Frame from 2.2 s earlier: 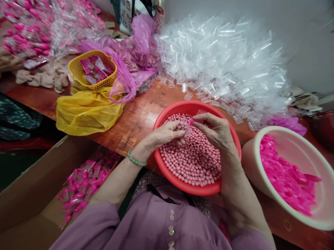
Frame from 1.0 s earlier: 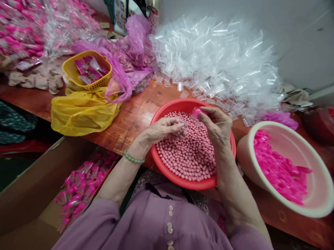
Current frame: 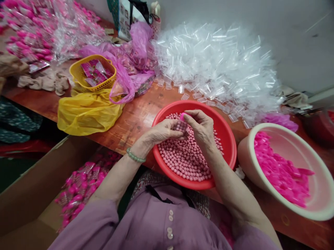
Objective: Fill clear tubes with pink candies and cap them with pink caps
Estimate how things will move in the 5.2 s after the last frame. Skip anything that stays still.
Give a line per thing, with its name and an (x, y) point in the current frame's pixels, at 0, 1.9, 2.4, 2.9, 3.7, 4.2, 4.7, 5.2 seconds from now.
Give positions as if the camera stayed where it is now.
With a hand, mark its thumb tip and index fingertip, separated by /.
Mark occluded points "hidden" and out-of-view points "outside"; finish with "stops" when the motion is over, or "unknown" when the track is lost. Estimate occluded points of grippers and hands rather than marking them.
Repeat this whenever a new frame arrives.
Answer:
clear tube of pink candies: (180, 126) (171, 129) (97, 167) hidden hidden hidden hidden hidden
pink cap: (182, 117) (170, 120) (99, 155) hidden hidden hidden hidden hidden
left hand: (188, 137)/(187, 130) (169, 115)/(171, 120) (99, 152)/(102, 157) unknown
right hand: (182, 115)/(185, 113) (164, 133)/(165, 115) (199, 129)/(203, 122) (190, 124)/(191, 121) (197, 124)/(198, 123) (194, 136)/(192, 140) (194, 142)/(192, 144) (190, 143)/(191, 144)

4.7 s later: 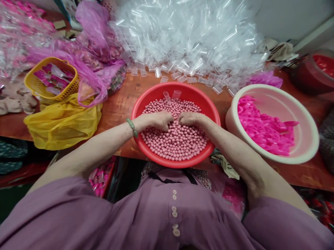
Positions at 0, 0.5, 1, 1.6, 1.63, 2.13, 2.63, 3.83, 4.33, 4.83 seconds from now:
clear plastic tube: hidden (166, 114) hidden hidden hidden (176, 118) (178, 112) (169, 101) (166, 103) (164, 103)
pink cap: hidden hidden hidden hidden hidden hidden hidden (177, 104) (178, 107) (175, 111)
left hand: (165, 128)/(167, 127) (168, 125)/(168, 120) (164, 123)/(164, 126) (166, 128)/(171, 128) (167, 129)/(173, 128) (178, 127)/(176, 120) (184, 123)/(185, 110) (180, 103)/(177, 102) (179, 106)/(177, 104) (175, 106)/(176, 105)
right hand: (180, 125)/(179, 127) (177, 127)/(177, 127) (181, 130)/(182, 133) (199, 119)/(196, 119) (203, 118)/(200, 119) (248, 117)/(245, 116) (269, 99)/(264, 100) (181, 105)/(178, 102) (178, 115)/(176, 104) (173, 115)/(167, 103)

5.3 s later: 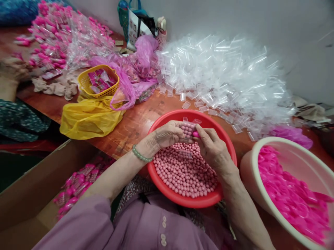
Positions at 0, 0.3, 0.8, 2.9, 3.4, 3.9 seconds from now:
clear plastic tube: (186, 131) (190, 131) (186, 132) (166, 134) hidden hidden
pink cap: (196, 134) (201, 122) (190, 124) (167, 124) hidden hidden
clear plastic tube: (186, 154) (186, 154) (186, 154) (186, 154) (183, 154) (171, 153)
left hand: (186, 138)/(197, 130) (187, 137)/(200, 133) (195, 136)/(194, 137) (162, 115)/(170, 129) (82, 173)/(82, 181) (103, 149)/(107, 144)
right hand: (197, 138)/(194, 124) (200, 120)/(202, 119) (193, 125)/(190, 124) (179, 147)/(180, 126) (181, 159)/(179, 157) (169, 164)/(168, 156)

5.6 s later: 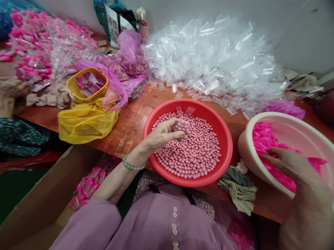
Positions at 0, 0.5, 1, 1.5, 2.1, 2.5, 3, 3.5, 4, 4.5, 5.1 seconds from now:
clear plastic tube: (182, 127) (180, 129) (173, 125) (171, 125) (174, 127) (173, 130) (176, 129) (174, 127) stops
pink cap: hidden hidden (186, 126) (181, 127) (181, 118) (179, 123) (184, 122) (191, 125) (179, 118) (176, 120) (177, 122)
left hand: (187, 132)/(188, 126) (176, 111)/(188, 127) (184, 132)/(182, 125) (184, 130)/(183, 124) (184, 133)/(181, 132) (183, 135)/(180, 135) (184, 135)/(180, 136) (182, 135)/(181, 131) (179, 131)/(181, 128) (181, 130)/(179, 130) (183, 132)/(181, 131)

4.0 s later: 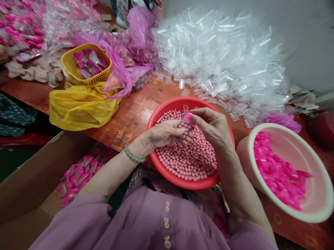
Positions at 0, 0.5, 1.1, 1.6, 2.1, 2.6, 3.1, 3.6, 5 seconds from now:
clear plastic tube: (184, 128) (183, 129) (184, 130) (181, 129) (182, 130) (179, 127) (181, 127) (178, 125) hidden
pink cap: (190, 118) (186, 119) (187, 122) (185, 117) (185, 119) (181, 117) (183, 117) (181, 114) hidden
left hand: (189, 132)/(190, 129) (192, 132)/(187, 131) (194, 134)/(190, 133) (185, 115)/(188, 127) (181, 109)/(196, 122) (178, 113)/(188, 116) (175, 106)/(190, 115) (170, 98)/(188, 114) (91, 161)/(87, 163)
right hand: (189, 116)/(189, 113) (186, 118)/(185, 117) (187, 124)/(186, 121) (170, 138)/(181, 110) (169, 136)/(180, 113) (168, 135)/(177, 109) (174, 130)/(186, 106) (171, 131)/(179, 106) (175, 135)/(174, 130)

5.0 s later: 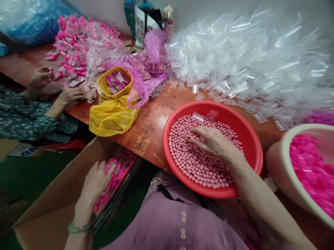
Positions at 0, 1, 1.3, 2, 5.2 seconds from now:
clear plastic tube: (198, 117) (209, 125) (211, 126) hidden hidden
left hand: (116, 161)/(113, 163) (199, 118)/(199, 121) (204, 132)/(207, 129) (189, 144)/(189, 136) (212, 141)/(207, 130)
right hand: (189, 139)/(189, 134) (209, 133)/(210, 131) (205, 132)/(202, 124) (211, 143)/(207, 143) unknown

